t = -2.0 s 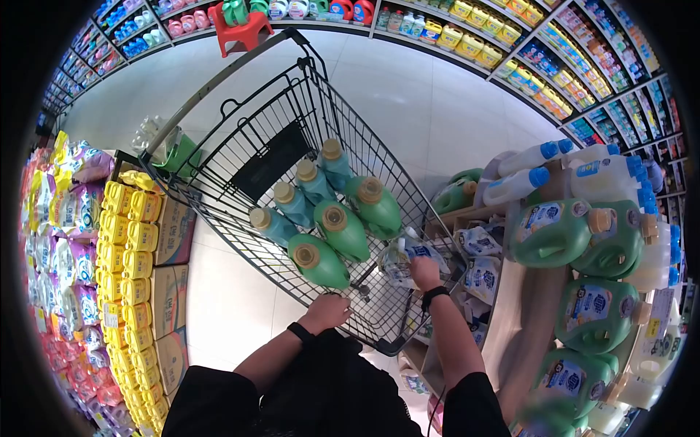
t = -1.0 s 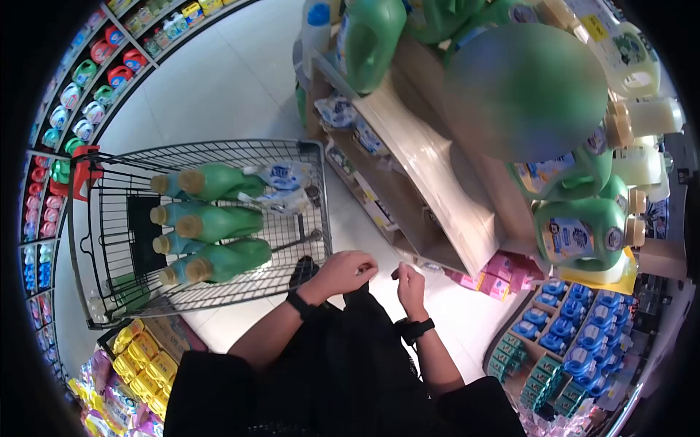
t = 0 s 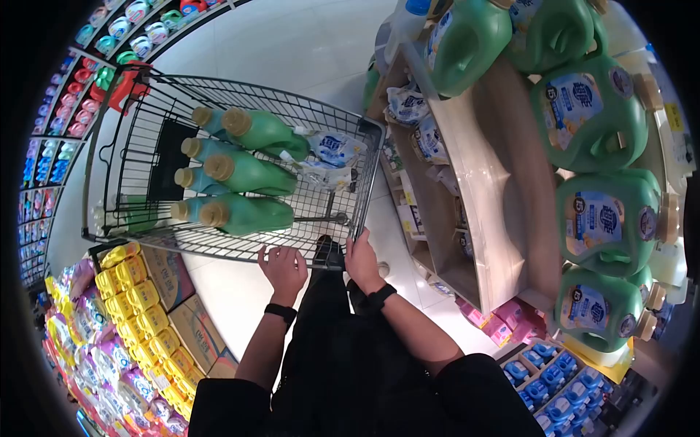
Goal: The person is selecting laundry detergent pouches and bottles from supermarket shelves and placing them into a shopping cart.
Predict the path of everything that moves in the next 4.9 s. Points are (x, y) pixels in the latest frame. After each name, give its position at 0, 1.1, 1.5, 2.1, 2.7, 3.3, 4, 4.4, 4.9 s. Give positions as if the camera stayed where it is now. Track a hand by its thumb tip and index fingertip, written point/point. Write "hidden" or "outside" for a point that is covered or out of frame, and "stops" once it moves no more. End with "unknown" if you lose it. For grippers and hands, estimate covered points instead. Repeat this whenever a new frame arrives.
metal wire shopping cart: (241, 173) (243, 142) (222, 154) stops
white detergent refill pouch: (430, 140) (430, 140) (430, 140) (436, 139) (416, 208) (556, 115) (527, 119) (435, 56) (321, 123)
left hand: (297, 252)/(297, 255) (286, 210)/(286, 219) (338, 242)/(333, 231) (384, 215)/(380, 214) (389, 235)/(372, 202) (435, 202)/(449, 173) (418, 182)/(420, 162) (405, 205)/(403, 133) (377, 246)/(394, 166)
right hand: (347, 237)/(361, 227) (343, 187)/(351, 182) (431, 195)/(443, 194) (457, 166)/(465, 165) (435, 239)/(437, 238) (566, 162)/(561, 146) (545, 132)/(532, 120) (435, 146)/(456, 91) (255, 209)/(248, 139)

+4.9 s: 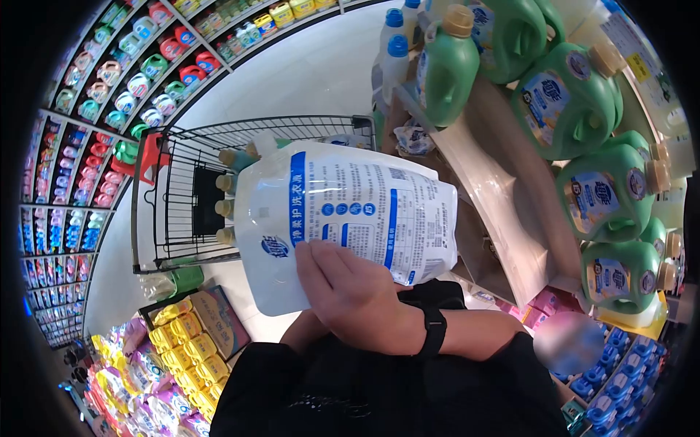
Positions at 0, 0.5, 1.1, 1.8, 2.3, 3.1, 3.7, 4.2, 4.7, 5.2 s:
metal wire shopping cart: (219, 191) (219, 191) (219, 191) (219, 191) (219, 191) (219, 191) (219, 191) (254, 182) (272, 157) (266, 130)
white detergent refill pouch: (345, 224) (426, 212) (299, 280) (344, 206) (342, 209) (339, 204) (349, 206) stops
left hand: (403, 283)/(406, 222) (380, 290)/(354, 241) (245, 314)/(242, 311) (345, 196)/(341, 194) (350, 197)/(348, 192) (381, 193)/(380, 185) (392, 255)/(387, 247) (361, 259)/(348, 257) (366, 232)/(350, 235) (348, 210)/(340, 217)
right hand: (319, 283)/(307, 250) (417, 259)/(421, 244) (265, 309)/(265, 305) (460, 284)/(461, 281) (451, 324)/(447, 324) (456, 323)/(450, 323) (457, 305)/(452, 307) (386, 220)/(391, 216) (394, 189)/(398, 192) (438, 136)/(430, 144)

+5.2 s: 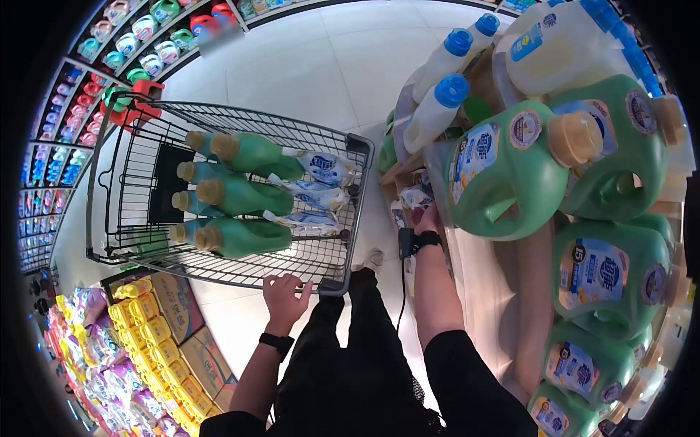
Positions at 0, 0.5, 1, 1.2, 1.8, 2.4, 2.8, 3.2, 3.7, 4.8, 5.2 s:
metal wire shopping cart: (235, 197) (231, 165) stops
white detergent refill pouch: (416, 199) (437, 207) (417, 276) (415, 308) (424, 390) (409, 360) (403, 381) (399, 383) (397, 384) (414, 378) (410, 367)
left hand: (313, 285)/(303, 291) (433, 259)/(433, 254) (345, 293)/(343, 285) (341, 310)/(340, 293) (373, 376)/(389, 355) (363, 375)/(377, 367) (354, 390)/(380, 378) (345, 381)/(378, 372) (342, 390)/(372, 377) (342, 384)/(371, 361) (329, 368)/(359, 356)
right hand: (434, 199)/(423, 202) (453, 211)/(445, 211) (426, 277)/(420, 284) (431, 312)/(422, 311) outside/(435, 430) (429, 432)/(436, 382) (414, 428)/(423, 391) (416, 430)/(421, 394) (410, 430)/(418, 392) (402, 423)/(412, 397) unknown

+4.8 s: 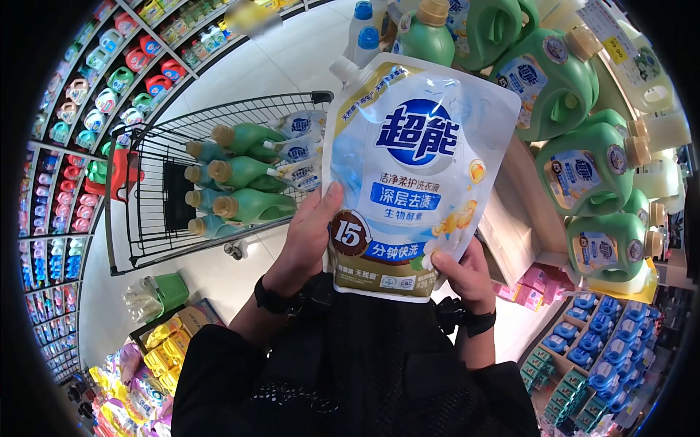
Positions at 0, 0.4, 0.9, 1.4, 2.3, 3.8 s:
metal wire shopping cart: (224, 177) (224, 177) (224, 177) (224, 177) (209, 206) (221, 177)
white detergent refill pouch: (410, 180) (406, 178) (411, 162) (387, 201) (355, 199) (387, 308)
left hand: (333, 182)/(360, 173) (322, 188)/(352, 185) (344, 215)/(351, 212) (269, 251)/(268, 238) (247, 244)/(248, 252) (246, 225)/(245, 233)

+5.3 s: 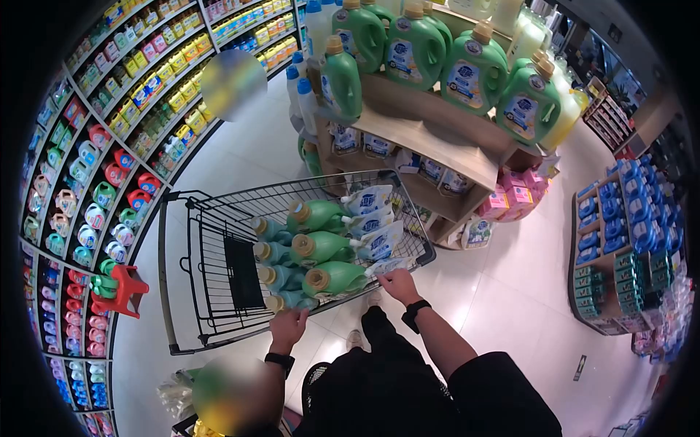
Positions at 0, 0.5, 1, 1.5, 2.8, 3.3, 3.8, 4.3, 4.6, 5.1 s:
metal wire shopping cart: (301, 253) (339, 282) (406, 297) (462, 312) (559, 306) (582, 312) (600, 321) (614, 318) (619, 314) (626, 309)
left hand: (308, 312)/(298, 318) (346, 346)/(331, 342) (377, 360)/(364, 354) (422, 367)/(408, 360) (517, 359)/(507, 354) (546, 357)/(534, 351) (566, 359)/(556, 353) (586, 356)/(576, 351) (594, 352)/(585, 346) (605, 347)/(597, 341)
right hand: (377, 276)/(381, 279) (412, 316)/(417, 321) (449, 343)/(450, 348) (484, 353)/(484, 358) (560, 349)/(557, 352) (574, 351)/(571, 353) (586, 355)/(582, 356) (597, 355)/(594, 355) (604, 352)/(601, 352) (613, 348)/(610, 349)

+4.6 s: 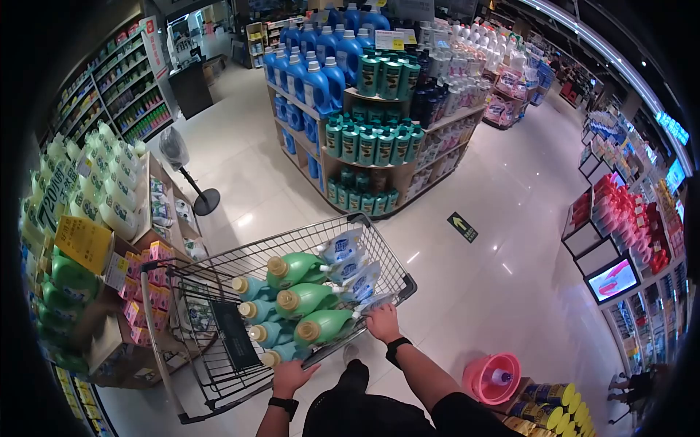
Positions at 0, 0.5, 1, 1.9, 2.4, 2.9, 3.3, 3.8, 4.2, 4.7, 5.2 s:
metal wire shopping cart: (281, 306) (301, 275) (337, 249) (420, 213) (453, 199) (456, 187) (467, 180) (499, 175) (513, 171) (518, 153) (527, 140)
left hand: (319, 366)/(302, 370) (343, 330)/(323, 336) (375, 301)/(354, 309) (427, 262)/(411, 263) (420, 242)/(411, 244) (401, 231)/(394, 228) (424, 222)/(418, 223) (484, 232)/(477, 232) (468, 189)/(461, 193) (485, 176)/(480, 177) (504, 155)/(499, 156)
right hand: (367, 318)/(369, 318) (391, 284)/(391, 286) (416, 260)/(416, 263) (474, 229)/(472, 231) (493, 226)/(496, 220) (465, 251)/(472, 236) (475, 239)/(477, 238) (489, 253)/(494, 259) (515, 243)/(516, 249) (531, 212)/(533, 224) (546, 192)/(547, 198)

